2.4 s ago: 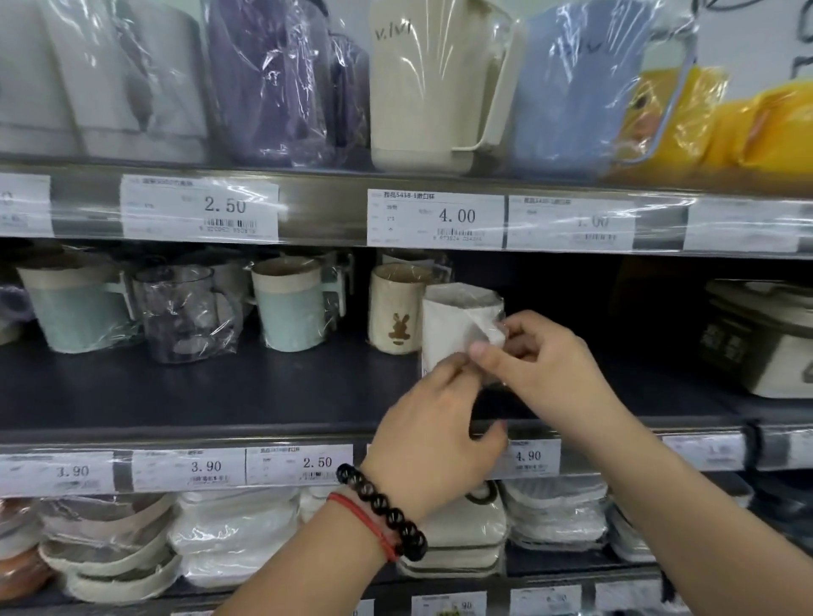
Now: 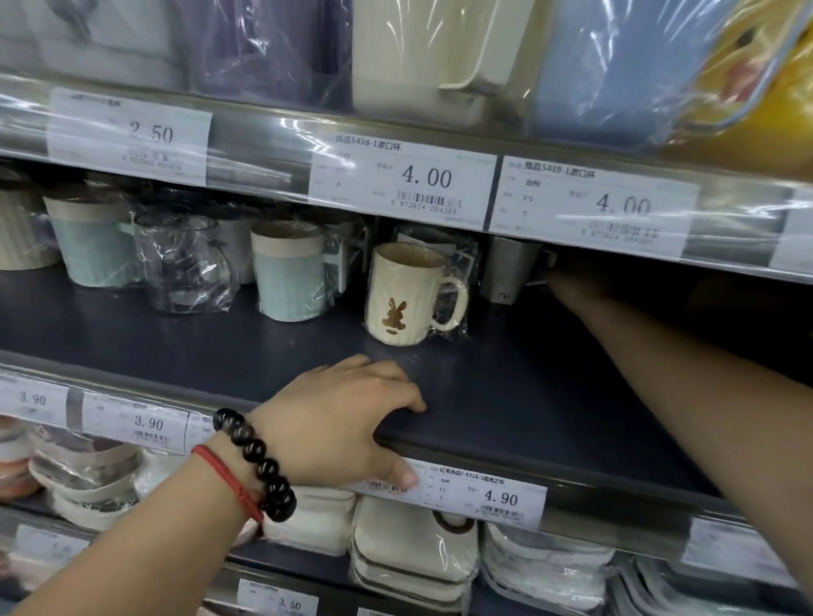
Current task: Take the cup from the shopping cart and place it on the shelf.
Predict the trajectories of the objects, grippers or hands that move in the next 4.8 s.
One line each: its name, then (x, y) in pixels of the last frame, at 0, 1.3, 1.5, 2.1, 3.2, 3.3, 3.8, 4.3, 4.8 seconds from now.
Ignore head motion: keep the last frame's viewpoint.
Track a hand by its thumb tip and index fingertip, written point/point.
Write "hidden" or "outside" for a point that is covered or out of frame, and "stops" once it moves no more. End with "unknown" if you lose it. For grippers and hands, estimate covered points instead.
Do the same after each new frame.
right hand: (539, 257)/(545, 236) outside unknown

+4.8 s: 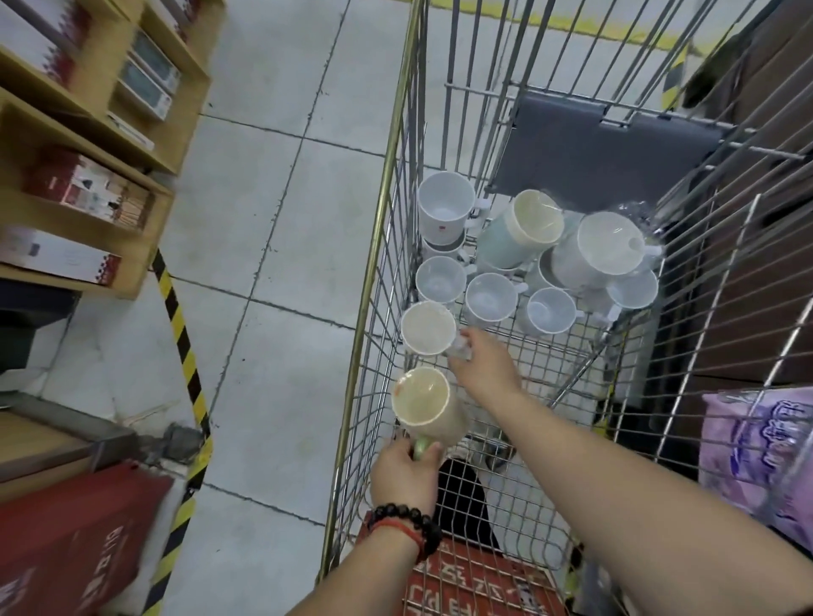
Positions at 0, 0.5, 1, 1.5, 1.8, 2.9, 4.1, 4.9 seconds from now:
cream ribbed cup with green handle: (427, 405) (440, 401) outside hidden hidden hidden hidden hidden
white cup with lettering and square handle: (429, 330) (479, 329) outside hidden hidden hidden hidden hidden
left hand: (436, 437)/(438, 454) (434, 437)/(440, 437) (803, 561)/(807, 539) unknown
right hand: (450, 351)/(458, 331) (497, 353)/(497, 346) outside unknown

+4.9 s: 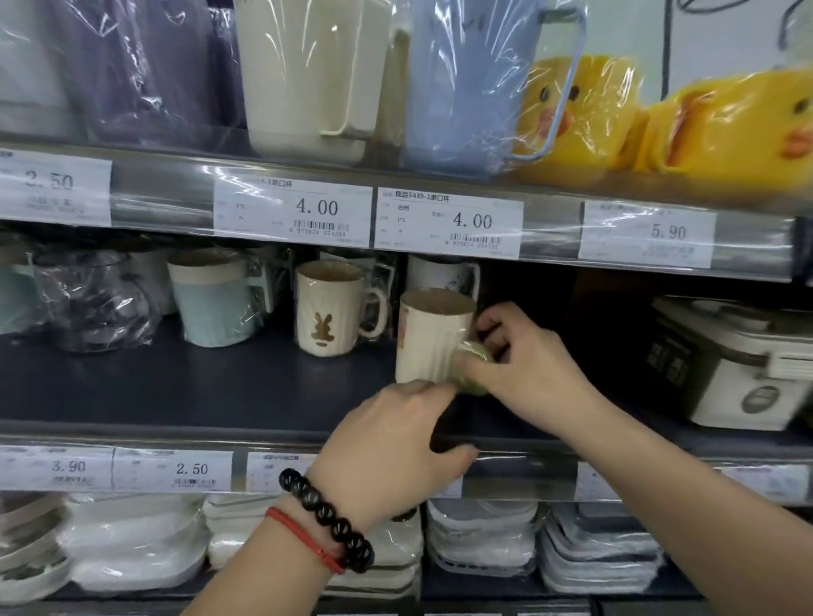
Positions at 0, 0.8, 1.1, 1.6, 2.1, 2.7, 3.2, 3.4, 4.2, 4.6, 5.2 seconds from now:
cream ribbed cup with green handle: (434, 339) (436, 314) stops
left hand: (481, 441)/(470, 390) (430, 454)/(417, 404) (428, 441)/(407, 400) (222, 460)/(204, 418) unknown
right hand: (450, 355)/(472, 333) (482, 309)/(477, 295) (480, 310)/(487, 289) (258, 419)/(245, 417) outside unknown

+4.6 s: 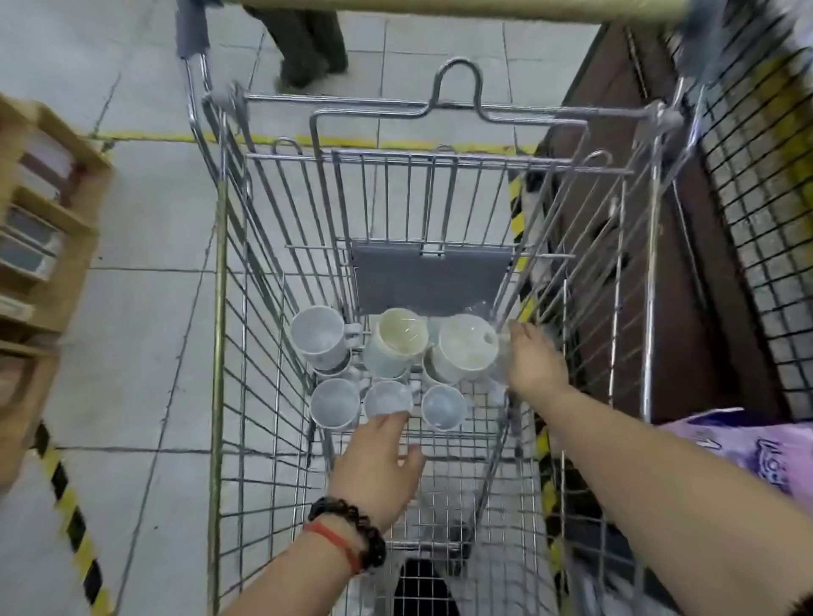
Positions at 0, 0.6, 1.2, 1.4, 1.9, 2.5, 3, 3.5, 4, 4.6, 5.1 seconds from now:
wide white plastic-wrapped cup with logo: (465, 348) (462, 393) (419, 400) (424, 398) (428, 405) (415, 413) (597, 600) hidden hidden hidden hidden
mint cup with cream rim: (396, 342) (396, 342) (396, 342) (396, 342) (396, 349) (472, 355) outside hidden hidden hidden hidden
left hand: (417, 439)/(409, 403) (438, 430)/(447, 438) (423, 428)/(415, 441) (433, 429)/(413, 430) (422, 433)/(412, 437) (399, 460)/(406, 462) outside unknown
right hand: (506, 359)/(512, 325) (465, 428)/(472, 434) (468, 438)/(454, 424) (465, 375)/(457, 353) (428, 354)/(429, 342) (495, 380)/(509, 392) outside unknown

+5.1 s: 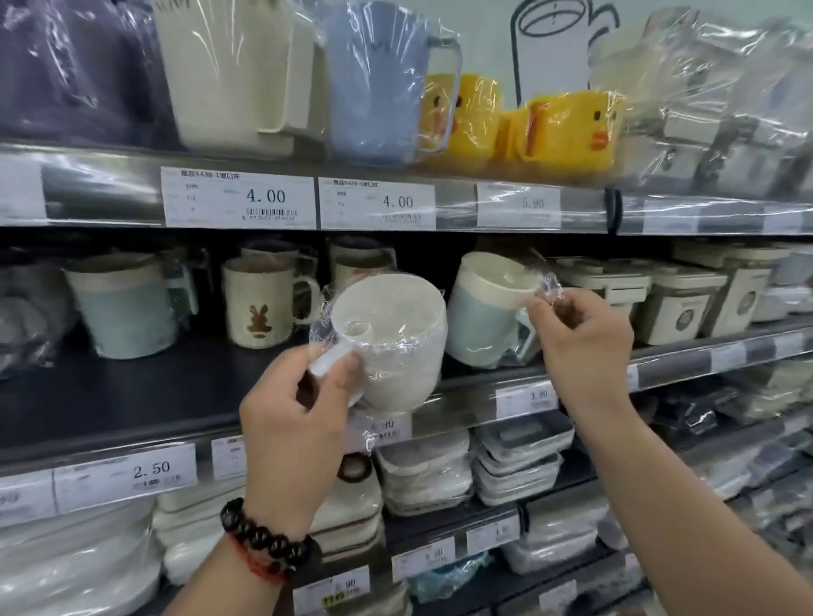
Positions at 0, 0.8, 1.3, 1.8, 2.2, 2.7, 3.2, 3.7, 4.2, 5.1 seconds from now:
wide white plastic-wrapped cup with logo: (387, 340) (403, 318) (401, 319) (405, 318) (441, 302) (438, 316) (442, 284) (424, 275) (426, 274) (436, 281)
mint cup with cream rim: (490, 310) (429, 266) (423, 263) (417, 259) (445, 245) (445, 245) (445, 245) (445, 245) (445, 245) hidden
left hand: (352, 352)/(353, 351) (383, 316)/(376, 344) (392, 309)/(379, 315) (399, 306)/(382, 314) (492, 330)/(468, 327) (467, 393)/(446, 369) (441, 402)/(430, 362) (442, 399)/(433, 357) (441, 401)/(431, 357) (440, 411)/(418, 358)
right hand: (531, 298)/(533, 310) (440, 243)/(442, 236) unknown

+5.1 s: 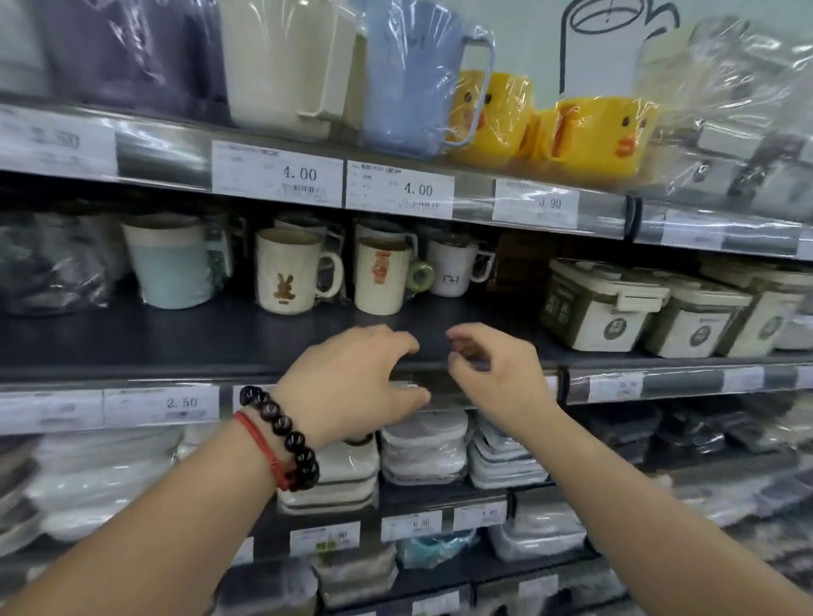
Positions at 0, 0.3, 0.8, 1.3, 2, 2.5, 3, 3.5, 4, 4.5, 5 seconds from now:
left hand: (436, 385)/(424, 336) (318, 559)/(308, 507) unknown
right hand: (451, 358)/(443, 336) (380, 501)/(368, 468) unknown

